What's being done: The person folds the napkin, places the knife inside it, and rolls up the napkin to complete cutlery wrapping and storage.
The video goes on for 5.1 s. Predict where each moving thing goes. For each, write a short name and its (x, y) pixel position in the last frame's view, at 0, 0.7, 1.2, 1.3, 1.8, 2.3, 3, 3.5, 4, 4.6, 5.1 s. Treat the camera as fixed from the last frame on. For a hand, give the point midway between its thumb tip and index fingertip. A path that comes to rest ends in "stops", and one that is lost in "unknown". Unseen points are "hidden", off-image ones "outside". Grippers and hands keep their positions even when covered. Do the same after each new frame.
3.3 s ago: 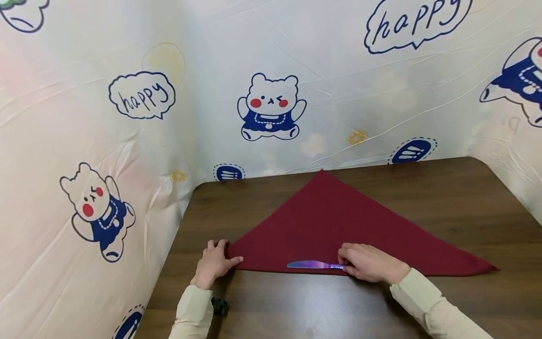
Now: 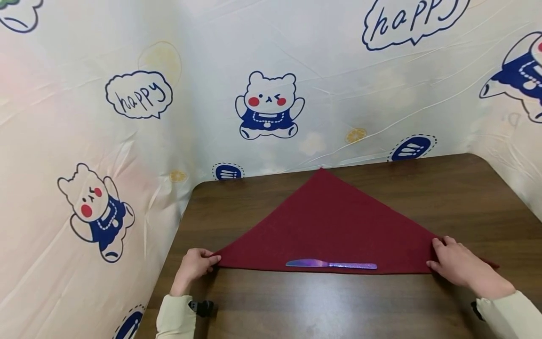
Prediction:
left hand: (209, 261) (229, 253) (247, 246) (251, 246) (268, 251) (283, 257) (307, 260) (319, 259) (332, 264) (345, 266) (352, 267)

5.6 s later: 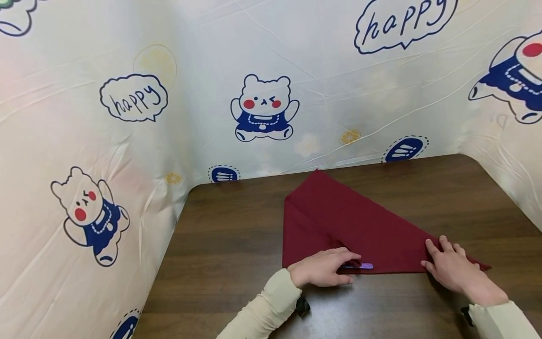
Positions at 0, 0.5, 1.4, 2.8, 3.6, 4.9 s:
left hand: (350, 270) (334, 267) (317, 269) (321, 271) (308, 271) (277, 267)

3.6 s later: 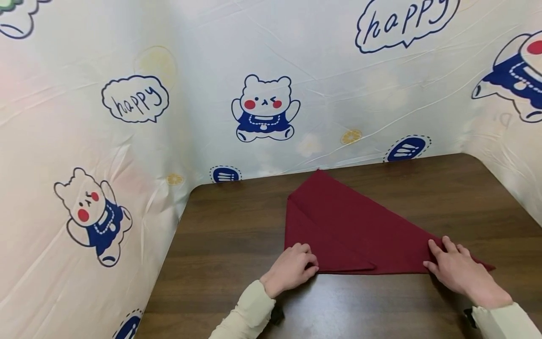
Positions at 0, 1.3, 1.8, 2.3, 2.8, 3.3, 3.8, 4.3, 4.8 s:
left hand: (309, 271) (278, 267) (278, 264) (277, 271) stops

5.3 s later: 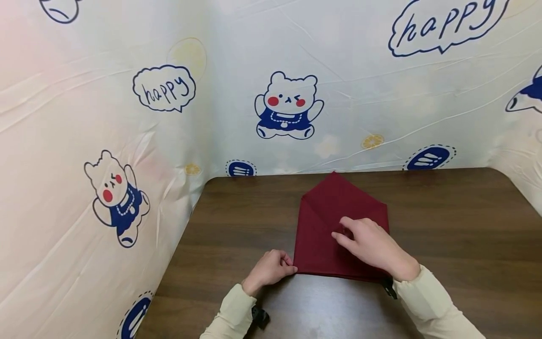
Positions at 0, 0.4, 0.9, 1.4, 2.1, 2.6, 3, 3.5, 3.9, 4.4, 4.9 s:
right hand: (331, 238) (316, 243) (308, 251) (303, 258) (300, 264) (297, 270) (297, 272) (301, 270) (308, 267) (314, 270) (321, 272)

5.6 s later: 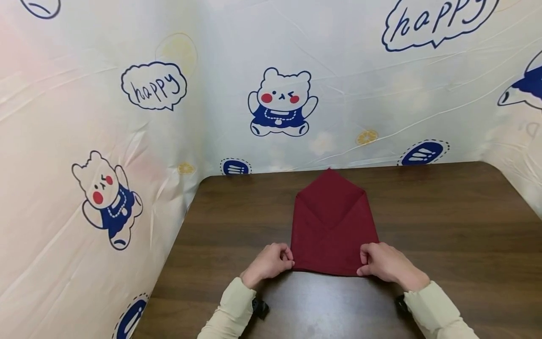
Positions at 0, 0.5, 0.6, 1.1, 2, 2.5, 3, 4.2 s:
left hand: (284, 264) (293, 264) (294, 265) (292, 270) (286, 270) (283, 266) (285, 261) (286, 253)
right hand: (354, 270) (361, 271) (363, 273) (363, 277) (366, 276) (367, 275) (371, 272) (365, 262)

